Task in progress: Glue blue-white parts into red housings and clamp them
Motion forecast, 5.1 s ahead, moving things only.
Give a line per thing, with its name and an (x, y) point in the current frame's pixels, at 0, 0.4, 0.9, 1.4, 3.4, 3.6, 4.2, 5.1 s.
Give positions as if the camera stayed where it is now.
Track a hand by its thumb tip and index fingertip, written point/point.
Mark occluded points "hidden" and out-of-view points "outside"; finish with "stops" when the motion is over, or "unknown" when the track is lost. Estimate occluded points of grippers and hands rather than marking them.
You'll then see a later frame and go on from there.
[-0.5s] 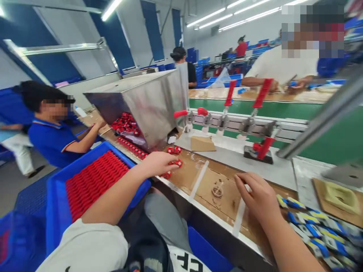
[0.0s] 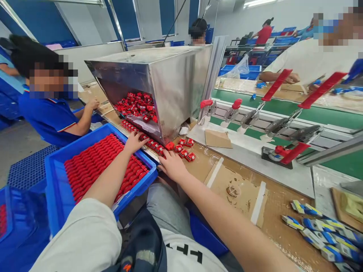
red toggle clamp lever: (294, 153) (294, 153) (294, 153) (294, 153) (294, 153) (294, 153) (298, 149) (319, 145)
row of red housings: (153, 145) (160, 151) (154, 154) (170, 159) (155, 148) (160, 150) stops
left hand: (148, 139)/(144, 134) (156, 146)/(151, 141) (157, 149)/(155, 143) (173, 153)/(170, 150) (150, 138)/(146, 135) (158, 144)/(152, 139) (208, 153)/(209, 146) (284, 151)/(273, 143)
right hand: (161, 166)/(160, 159) (182, 159)/(180, 156) (164, 162)/(163, 159) (180, 161)/(179, 158) (182, 169)/(181, 169) (191, 169)/(187, 169) (289, 149)/(300, 153) (332, 156)/(312, 159)

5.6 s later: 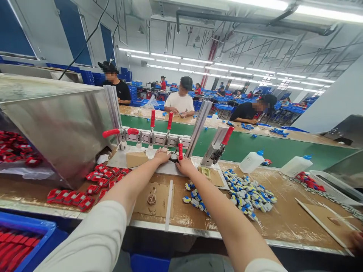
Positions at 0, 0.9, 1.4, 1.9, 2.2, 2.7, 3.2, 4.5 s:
red housing: hidden hidden (121, 199) (154, 170) (163, 171) stops
left hand: (174, 156)/(171, 150) (167, 169)/(168, 155) (121, 204)/(117, 198) (155, 176)/(154, 169) (166, 176)/(165, 169) (167, 180)/(168, 173) (167, 180)/(168, 173) (166, 177)/(167, 170)
right hand: (177, 164)/(177, 159) (182, 162)/(180, 159) (153, 194)/(160, 199) (151, 195)/(157, 200) (154, 193)/(163, 197) (173, 166)/(178, 175) stops

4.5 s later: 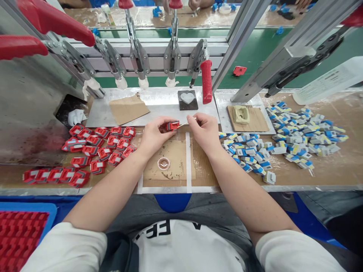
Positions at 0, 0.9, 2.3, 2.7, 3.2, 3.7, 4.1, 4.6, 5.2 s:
red toggle clamp lever: (206, 82) (206, 82) (206, 82) (206, 82) (206, 82) (206, 82) (206, 82) (210, 67) (215, 64)
red housing: (172, 125) (166, 118) (176, 133) (186, 131) (191, 114) (185, 102) (183, 99) (184, 95) (185, 90)
thin glue stick: (184, 125) (166, 161) stops
blue-white insert: hidden hidden (186, 127) (184, 130) (188, 115) hidden hidden hidden hidden
left hand: (176, 132)/(177, 121) (174, 123)/(166, 111) (174, 133)/(183, 128) (178, 131)/(187, 124) (193, 128)/(192, 103) (194, 104)/(186, 100) (190, 99)/(184, 97) (187, 100)/(185, 92) (189, 94)/(187, 87)
right hand: (185, 115)/(196, 128) (197, 135)/(199, 137) (185, 123)/(184, 125) (180, 122)/(182, 123) (186, 114)/(183, 115) (188, 105)/(188, 103) (201, 92)/(200, 95) (217, 69)/(210, 61) (216, 52)/(213, 58)

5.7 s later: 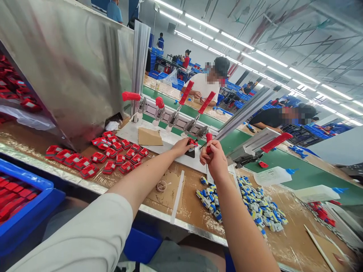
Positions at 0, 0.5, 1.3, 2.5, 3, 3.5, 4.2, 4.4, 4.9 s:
red toggle clamp lever: (209, 142) (200, 145) stops
thin glue stick: (165, 184) (165, 184) (165, 184) (182, 169) (183, 163) (185, 164) (183, 167) stops
left hand: (194, 146)/(193, 142) (193, 146)/(193, 143) (158, 153)/(153, 150) (179, 171)/(178, 164) stops
right hand: (208, 145)/(209, 147) (197, 149)/(197, 156) (177, 166)/(183, 176) (185, 166)/(189, 175) (188, 160)/(191, 170) (189, 162)/(192, 172) (186, 164)/(191, 174) (187, 160)/(192, 170) (185, 161)/(189, 171)

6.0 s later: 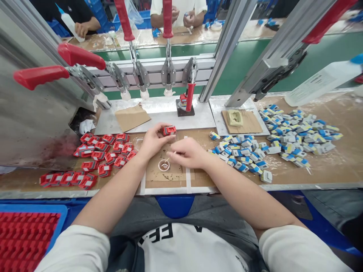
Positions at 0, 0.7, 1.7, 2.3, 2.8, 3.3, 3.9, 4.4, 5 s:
red toggle clamp lever: (189, 97) (189, 97) (189, 97) (189, 97) (189, 97) (189, 97) (189, 97) (189, 97) (199, 79)
red housing: (183, 100) (183, 100) (183, 100) (183, 100) (183, 100) (183, 100) (183, 100) (185, 108) hidden
red housing: (169, 131) (165, 128) (161, 131) (163, 135) (166, 137) (179, 130) (190, 119) (176, 109) (188, 104)
thin glue stick: (171, 155) (166, 164) stops
blue-white insert: (214, 136) (211, 135) (190, 119) (174, 131) (175, 132) (180, 124) hidden hidden hidden
left hand: (176, 137)/(172, 127) (176, 133)/(171, 124) (177, 137)/(173, 126) (180, 140)/(176, 130) (179, 141)/(176, 133) (174, 132)/(172, 130) (186, 127)/(181, 115) (175, 113)/(171, 106) (190, 112)/(188, 102)
right hand: (167, 152)/(181, 157) (208, 138)/(211, 137) (195, 113)/(186, 115) (180, 129)/(173, 126) (180, 131)/(172, 127) (178, 130)/(176, 116) (185, 119)/(185, 110) (186, 114)/(186, 110) (207, 105)/(199, 84)

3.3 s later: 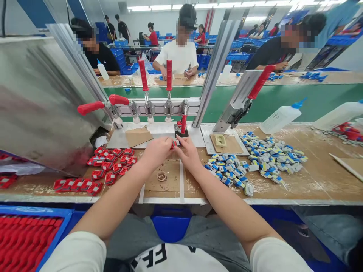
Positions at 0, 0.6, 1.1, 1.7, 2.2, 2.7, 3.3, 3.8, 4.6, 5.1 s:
red toggle clamp lever: (184, 124) (184, 124) (184, 124) (188, 114) (189, 120) (187, 122) (186, 120) (186, 121) (185, 121) (182, 122)
red housing: (174, 144) (182, 138) (174, 131) (183, 129) (179, 124) (179, 124) (179, 125) (179, 124) (180, 124) (176, 127)
left hand: (172, 148)/(171, 147) (181, 144)/(177, 135) (174, 134)/(171, 129) (185, 134)/(184, 127) (183, 126)/(181, 122) (184, 127)/(182, 123) (184, 127)/(182, 122) (185, 127)/(183, 122) (185, 127)/(183, 122) (174, 135)/(176, 128)
right hand: (175, 146)/(174, 136) (180, 138)/(181, 133) (182, 136)/(182, 133) (193, 129)/(188, 117) (183, 113)/(180, 114) (182, 121)/(184, 123) (181, 121)/(183, 122) (180, 121)/(183, 123) (180, 126)/(182, 128) (179, 132)/(180, 132)

